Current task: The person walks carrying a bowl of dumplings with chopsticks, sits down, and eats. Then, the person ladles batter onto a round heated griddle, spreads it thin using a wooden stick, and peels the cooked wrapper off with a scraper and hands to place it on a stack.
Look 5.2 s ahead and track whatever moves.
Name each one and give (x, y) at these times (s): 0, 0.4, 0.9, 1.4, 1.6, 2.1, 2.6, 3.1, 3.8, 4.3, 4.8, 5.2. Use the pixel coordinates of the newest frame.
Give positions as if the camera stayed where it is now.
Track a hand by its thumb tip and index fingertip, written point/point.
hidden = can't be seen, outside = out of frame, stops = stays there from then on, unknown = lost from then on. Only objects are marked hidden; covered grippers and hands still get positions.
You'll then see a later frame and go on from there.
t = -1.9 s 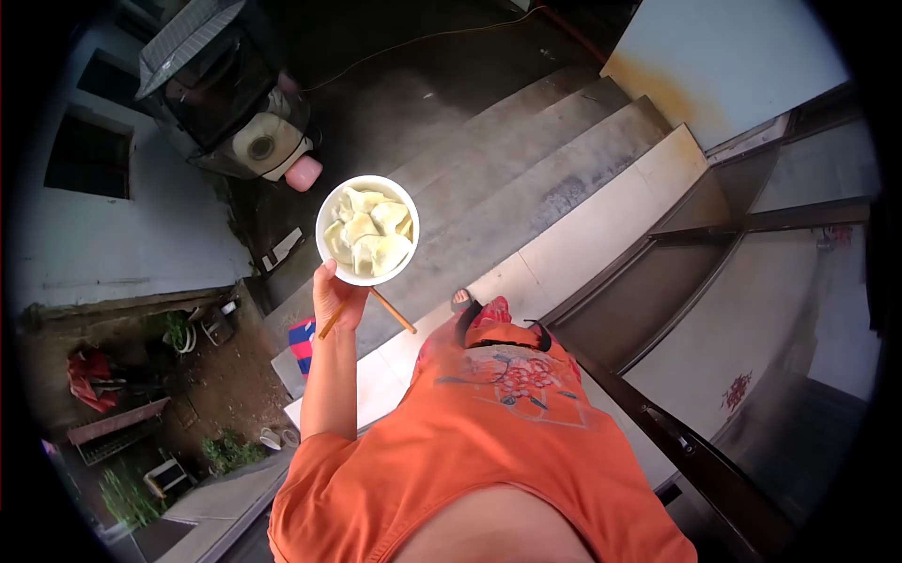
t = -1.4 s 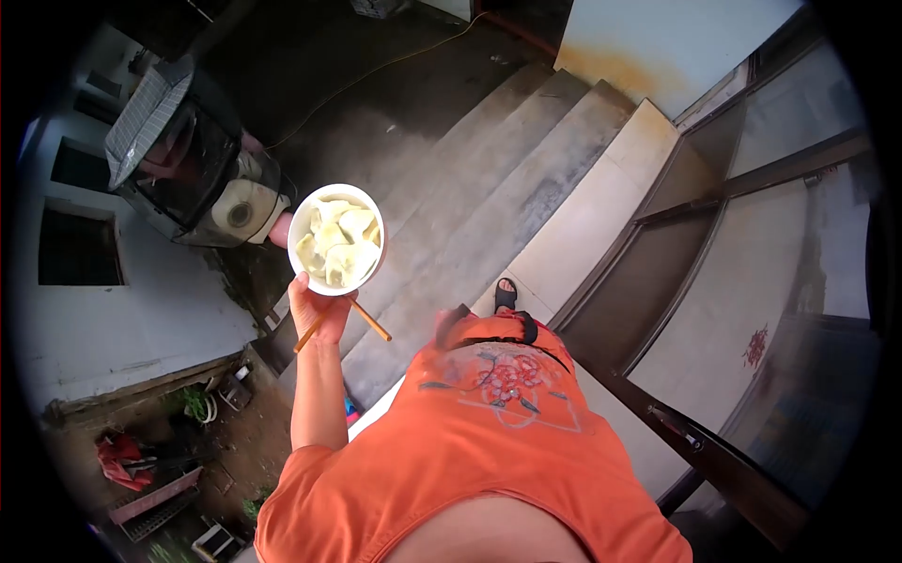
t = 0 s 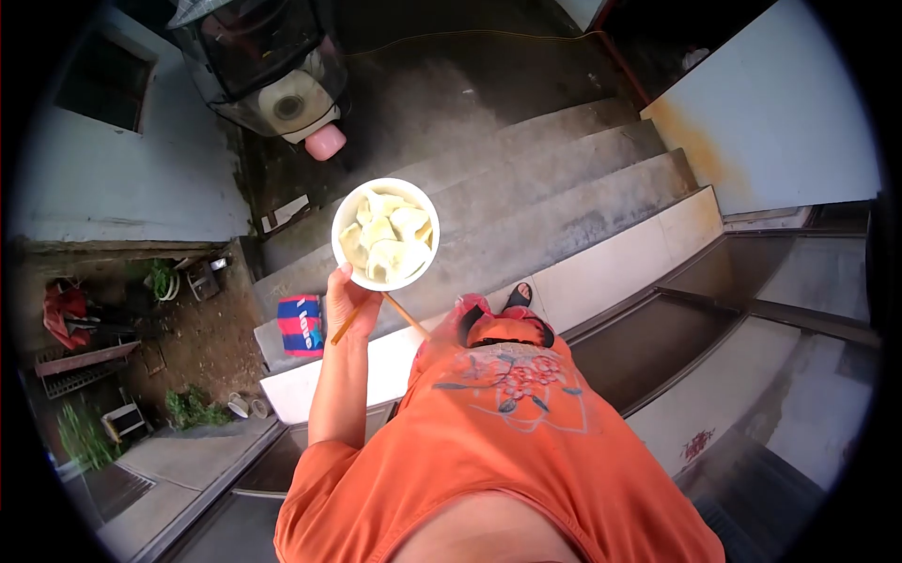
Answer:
bowl of dumplings: (385, 234) (378, 201) (405, 112) (402, 53) (405, 40) (413, 6) outside outside outside outside outside outside
pair of wooden chopsticks: (378, 307) (375, 269) (414, 157) (403, 78) (405, 62) (416, 19) outside outside outside outside outside outside
left hand: (349, 264)/(361, 239) (345, 227)/(356, 208) (389, 122)/(390, 120) (388, 55)/(389, 59) (391, 41)/(393, 47) (405, 7)/(405, 12) outside outside outside outside outside outside

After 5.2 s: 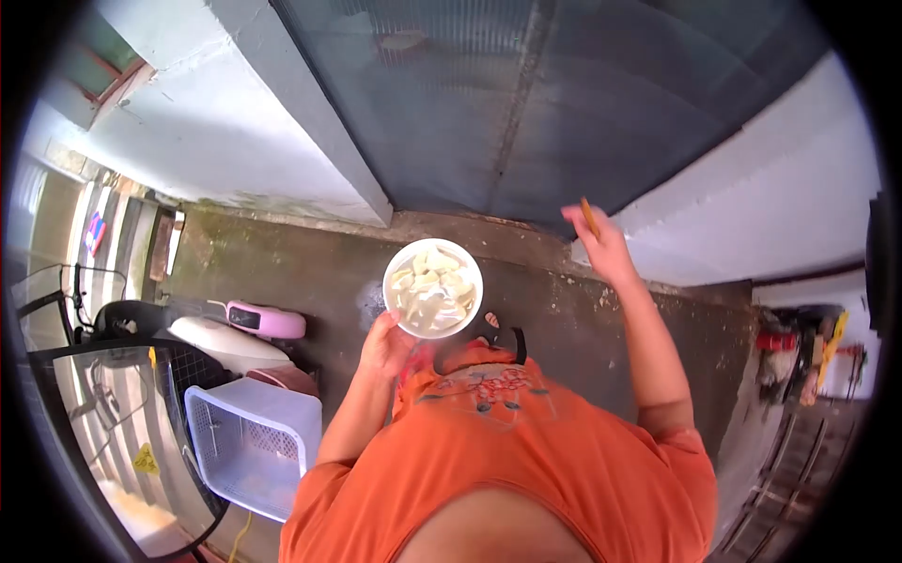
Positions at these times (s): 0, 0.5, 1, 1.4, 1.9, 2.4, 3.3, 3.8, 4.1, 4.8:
bowl of dumplings: (433, 289) (468, 121) (459, 12) outside outside outside outside outside outside outside
pair of wooden chopsticks: (591, 220) outside outside outside outside outside outside outside outside outside
gray mesh door curtain: (521, 106) (462, 81) (254, 196) outside stops
left hand: (396, 313)/(409, 290) (434, 124)/(444, 125) (431, 7)/(442, 16) outside outside outside outside outside outside outside
right hand: (575, 218)/(570, 212) outside outside outside outside outside outside outside outside outside

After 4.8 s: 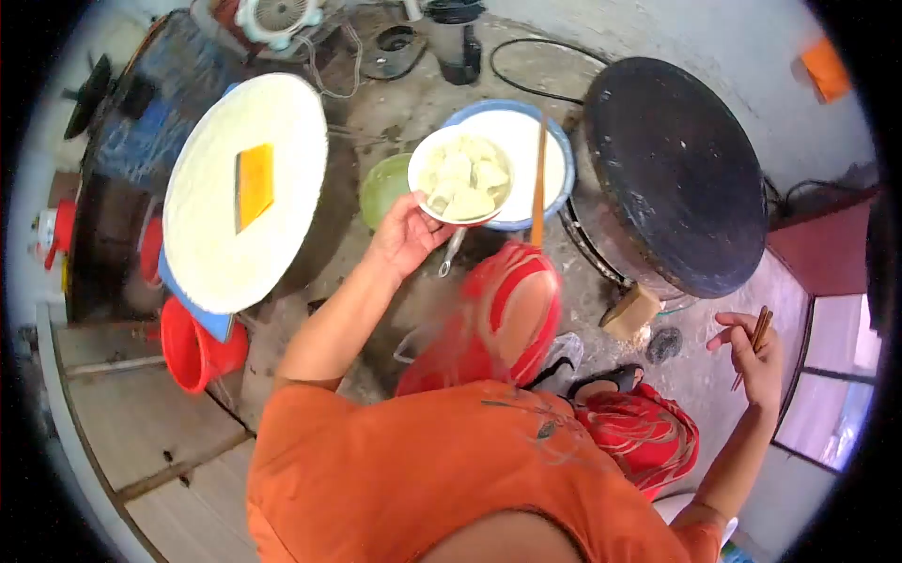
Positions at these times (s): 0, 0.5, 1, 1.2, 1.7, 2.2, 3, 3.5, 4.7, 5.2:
bowl of dumplings: (459, 176) (346, 299) (331, 272) (326, 261) stops
pair of wooden chopsticks: (753, 346) (658, 380) (619, 313) (605, 300) (585, 265) (361, 311) (317, 278) (329, 273) stops
left hand: (422, 193)/(438, 184) (326, 324)/(337, 313) (330, 292)/(331, 284) (327, 278)/(329, 271) (329, 284)/(341, 287) (356, 302)/(378, 299) (326, 272)/(326, 273) (464, 310)/(458, 295) (416, 274)/(418, 267) (429, 225)/(428, 217)
right hand: (733, 330)/(722, 322) (633, 355)/(629, 346) (594, 286)/(595, 288) (578, 274)/(582, 279) (561, 231)/(582, 239) (363, 360)/(350, 344) (513, 298)/(517, 274) (514, 314)/(535, 315) (580, 275)/(581, 276) (539, 216)/(540, 217)

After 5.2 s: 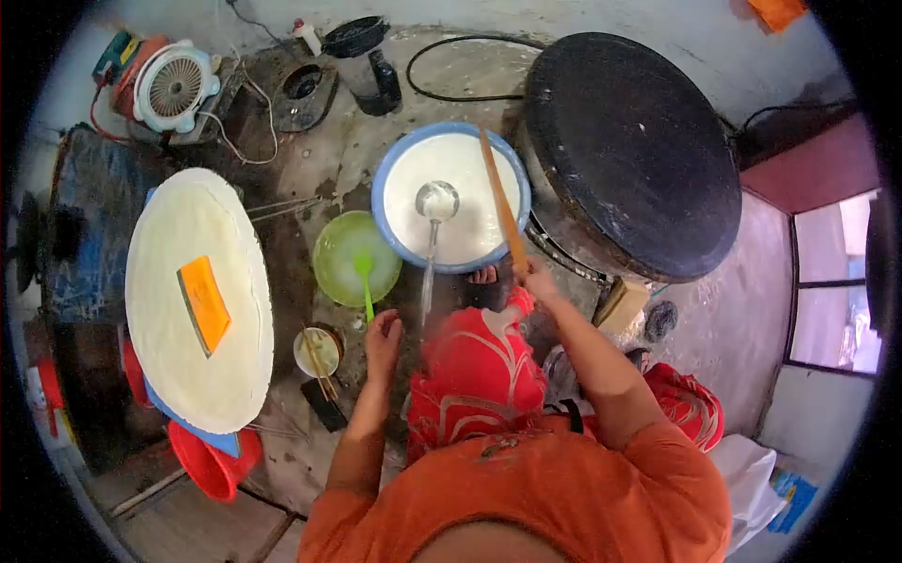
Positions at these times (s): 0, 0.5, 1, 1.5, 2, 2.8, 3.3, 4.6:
long flat wooden stick: (502, 201) (406, 266) (388, 264) (507, 211) (613, 214) (622, 235) (615, 229) (634, 212)
metal ladle: (431, 246) (431, 246) (431, 246) (434, 249) (449, 248) (454, 217) (453, 250) (441, 246)
left hand: (398, 321)/(395, 310) (363, 306)/(359, 300) (357, 310)/(360, 318) (419, 278)/(438, 287) (439, 287)/(432, 287) (464, 239)/(457, 246) (472, 259)/(482, 265) (450, 269)/(468, 273)
right hand: (513, 266)/(514, 263) (436, 271)/(427, 266) (423, 275)/(423, 266) (584, 301)/(594, 301) (669, 326)/(671, 323) (681, 340)/(684, 334) (675, 344)/(679, 339) (682, 331)/(682, 332)

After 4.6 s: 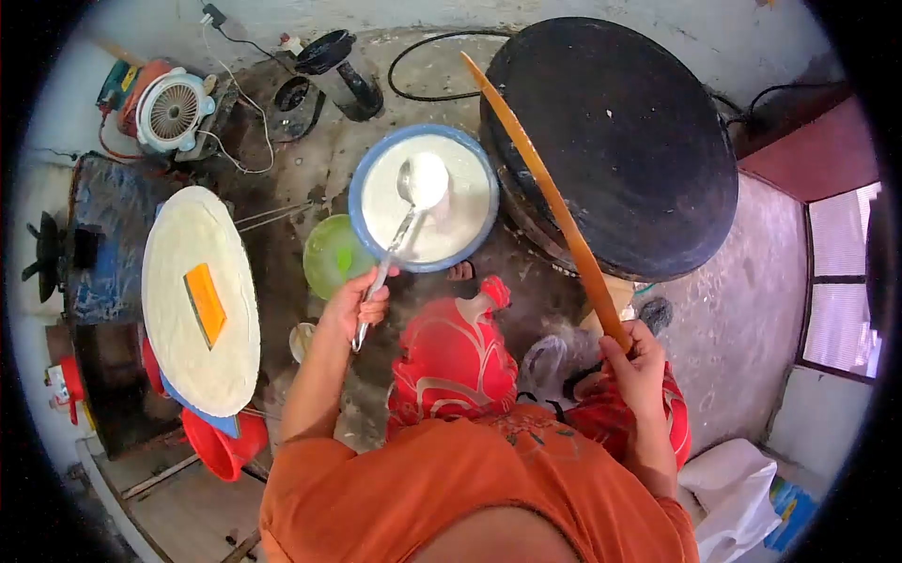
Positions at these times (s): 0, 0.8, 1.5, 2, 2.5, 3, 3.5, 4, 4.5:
long flat wooden stick: (558, 205) (595, 201) (620, 189) (649, 167) (608, 136) (610, 139) (571, 141) (572, 87) (567, 98)
metal ladle: (395, 245) (384, 232) (343, 204) (496, 71) (540, 108) (546, 104) (544, 7) (424, 123) (405, 207)
left hand: (373, 268)/(394, 271) (369, 262)/(388, 260) (318, 264)/(346, 253) (474, 112)/(489, 110) (538, 143)/(536, 128) (541, 139)/(529, 124) (530, 18)/(558, 18) (403, 159)/(430, 147) (389, 233)/(408, 223)
right hand: (608, 338)/(609, 339) (632, 339)/(637, 326) (665, 319)/(665, 311) (685, 279)/(694, 244) (656, 211)/(653, 178) (652, 207)/(648, 176) (638, 224)/(626, 188) (623, 162)/(616, 126) (611, 160)/(605, 134)

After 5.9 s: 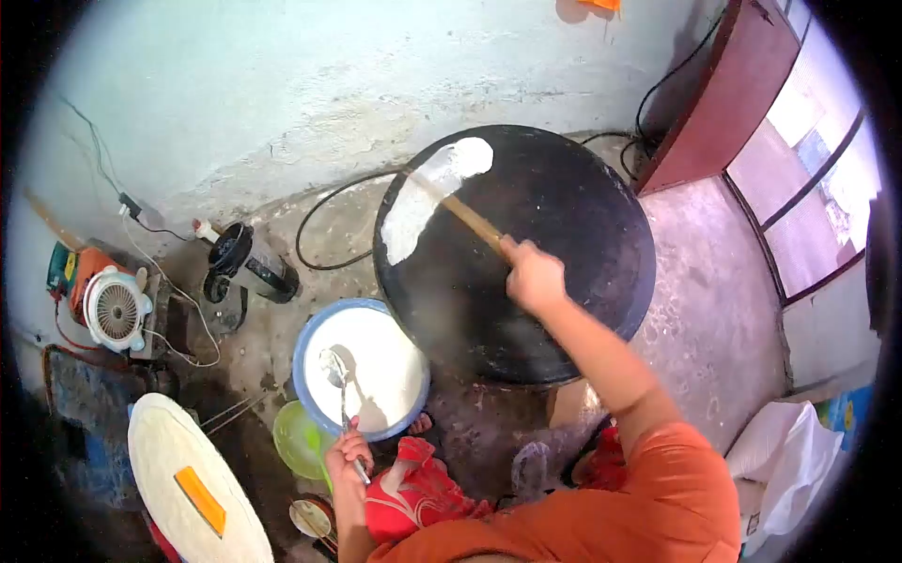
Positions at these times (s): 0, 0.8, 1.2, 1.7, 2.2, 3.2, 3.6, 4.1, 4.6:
long flat wooden stick: (462, 213) (538, 170) (546, 178) (519, 171) (578, 183) (623, 210) (610, 210) (612, 228) (570, 227)
metal ladle: (344, 408) (348, 404) (344, 405) (344, 399) (346, 399) (325, 449) (367, 437) stops
left hand: (343, 430)/(354, 419) (346, 430)/(357, 418) (344, 431)/(353, 418) (342, 423)/(353, 411) (346, 428)/(354, 415) (329, 481)/(336, 461) (369, 469)/(382, 449) (363, 469)/(385, 454) (362, 474)/(381, 459)
right hand: (520, 269)/(512, 238) (563, 233)/(565, 204) (561, 236)/(569, 208) (538, 241)/(543, 214) (590, 255)/(599, 227) (639, 247)/(634, 231) (633, 243)/(625, 236) (627, 267)/(620, 259) (609, 269)/(603, 259)

